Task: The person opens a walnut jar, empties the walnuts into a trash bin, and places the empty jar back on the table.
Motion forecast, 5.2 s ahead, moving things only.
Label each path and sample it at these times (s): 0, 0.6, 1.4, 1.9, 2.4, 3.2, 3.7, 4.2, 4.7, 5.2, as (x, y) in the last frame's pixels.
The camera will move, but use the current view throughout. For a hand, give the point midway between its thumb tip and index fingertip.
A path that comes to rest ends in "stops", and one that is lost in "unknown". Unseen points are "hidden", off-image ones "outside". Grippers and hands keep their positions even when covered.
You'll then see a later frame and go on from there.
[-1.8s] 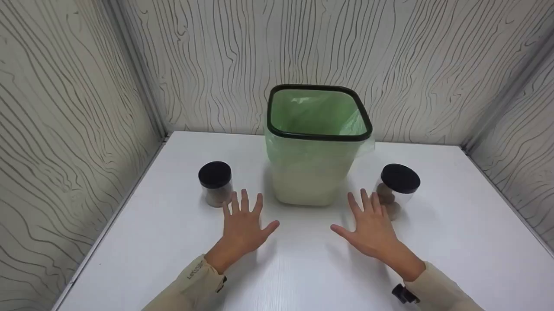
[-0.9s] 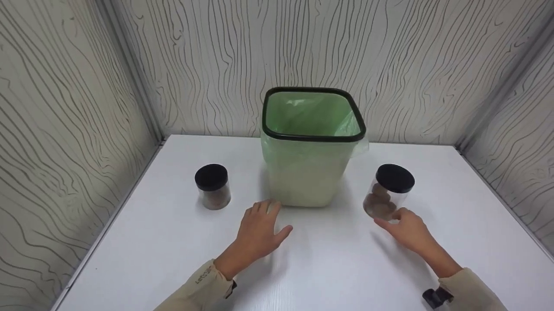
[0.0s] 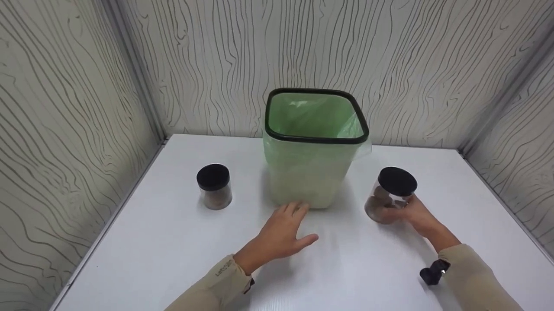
large clear plastic jar: (389, 199) (384, 207) (362, 225) (346, 237) (340, 241) (335, 242) (333, 242) (333, 242) (332, 240) (331, 233)
black round jar lid: (397, 181) (390, 188) (364, 205) (342, 216) (327, 224) (321, 229) (317, 228) (318, 227) (318, 226) (315, 218)
bunch of brown walnuts: (382, 205) (377, 213) (359, 233) (353, 240) (345, 249) (341, 250) (338, 249) (338, 249) (336, 248) (333, 242)
left hand: (320, 228) (323, 222) (323, 220) (332, 225) (336, 231) (337, 236) (336, 234) (336, 233) (335, 229) (330, 219)
right hand: (392, 208) (386, 215) (368, 229) (352, 239) (341, 246) (338, 251) (334, 252) (335, 254) (333, 252) (332, 245)

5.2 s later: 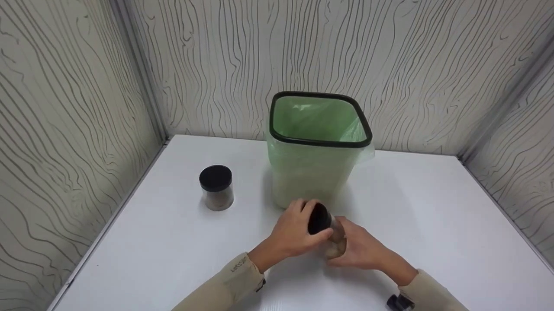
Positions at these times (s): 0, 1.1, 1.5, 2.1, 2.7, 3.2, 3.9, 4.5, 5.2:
black round jar lid: (318, 220) (319, 225) (320, 223) (318, 227) (319, 225) (319, 227) (319, 231) (319, 226) (319, 233)
left hand: (332, 222) (331, 229) (332, 226) (332, 234) (332, 230) (333, 231) (335, 238) (334, 233) (334, 241)

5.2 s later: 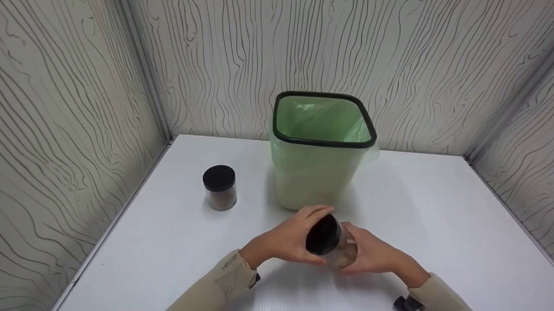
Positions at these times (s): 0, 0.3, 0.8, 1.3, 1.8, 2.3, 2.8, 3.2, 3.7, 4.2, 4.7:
large clear plastic jar: (340, 245) (341, 246) (342, 240) (342, 237) (343, 234) stops
black round jar lid: (323, 234) (323, 235) (325, 229) (321, 224) (317, 225) (304, 225) (287, 224) (277, 226) (271, 226) stops
bunch of brown walnuts: (346, 253) (347, 253) (347, 248) (347, 246) (348, 243) stops
left hand: (337, 242) (337, 242) (340, 236) (335, 230) (331, 232) (317, 231) (301, 232) (292, 233) (286, 233) stops
right hand: (340, 256) (341, 255) (341, 252) (342, 250) (346, 248) (353, 246) stops

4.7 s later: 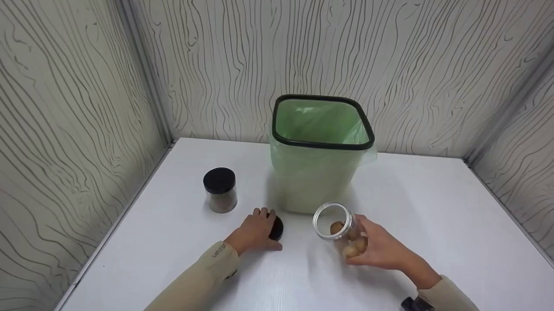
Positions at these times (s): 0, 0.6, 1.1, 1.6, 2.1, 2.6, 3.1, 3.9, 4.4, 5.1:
large clear plastic jar: (342, 232) (342, 232) (343, 233) (344, 233) (345, 231) (357, 217) (378, 192) (399, 150) (397, 131) (389, 120)
bunch of brown walnuts: (350, 241) (349, 241) (350, 242) (352, 242) (353, 240) (365, 227) (386, 202) (409, 164) (409, 143) (401, 129)
left hand: (285, 236) (285, 228) (276, 178) (279, 147) (287, 130) (289, 132) unknown
right hand: (351, 248) (351, 248) (351, 248) (352, 249) (354, 246) (366, 233) (386, 209) (409, 168) (414, 149) (410, 133)

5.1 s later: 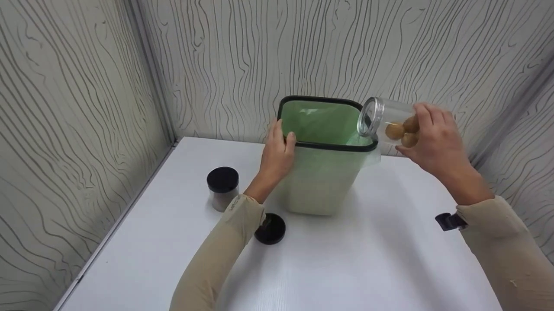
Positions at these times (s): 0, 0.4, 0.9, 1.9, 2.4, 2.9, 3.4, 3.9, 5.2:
large clear plastic jar: (392, 123) (391, 121) (388, 119) (374, 118) (380, 117) (387, 117) (395, 120) (403, 116) (410, 173)
bunch of brown walnuts: (404, 131) (402, 130) (394, 128) (345, 138) hidden hidden hidden hidden hidden
right hand: (413, 136) (412, 132) (411, 125) (402, 118) (403, 120) (411, 132) (415, 137) (418, 136) (413, 185)

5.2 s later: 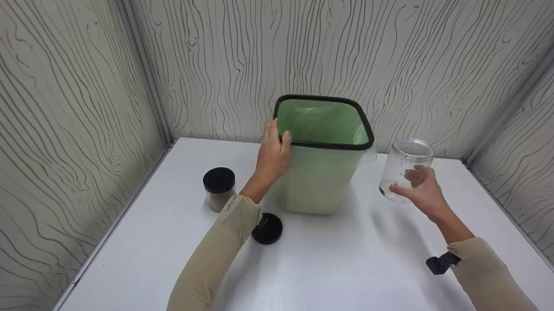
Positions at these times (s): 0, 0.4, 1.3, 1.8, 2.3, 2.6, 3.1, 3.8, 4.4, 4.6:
large clear plastic jar: (406, 170) (397, 184) (387, 191) stops
right hand: (409, 183) (402, 197) (394, 203) (395, 206) (395, 205) (396, 206) (399, 212) (392, 222) (373, 233) (367, 235)

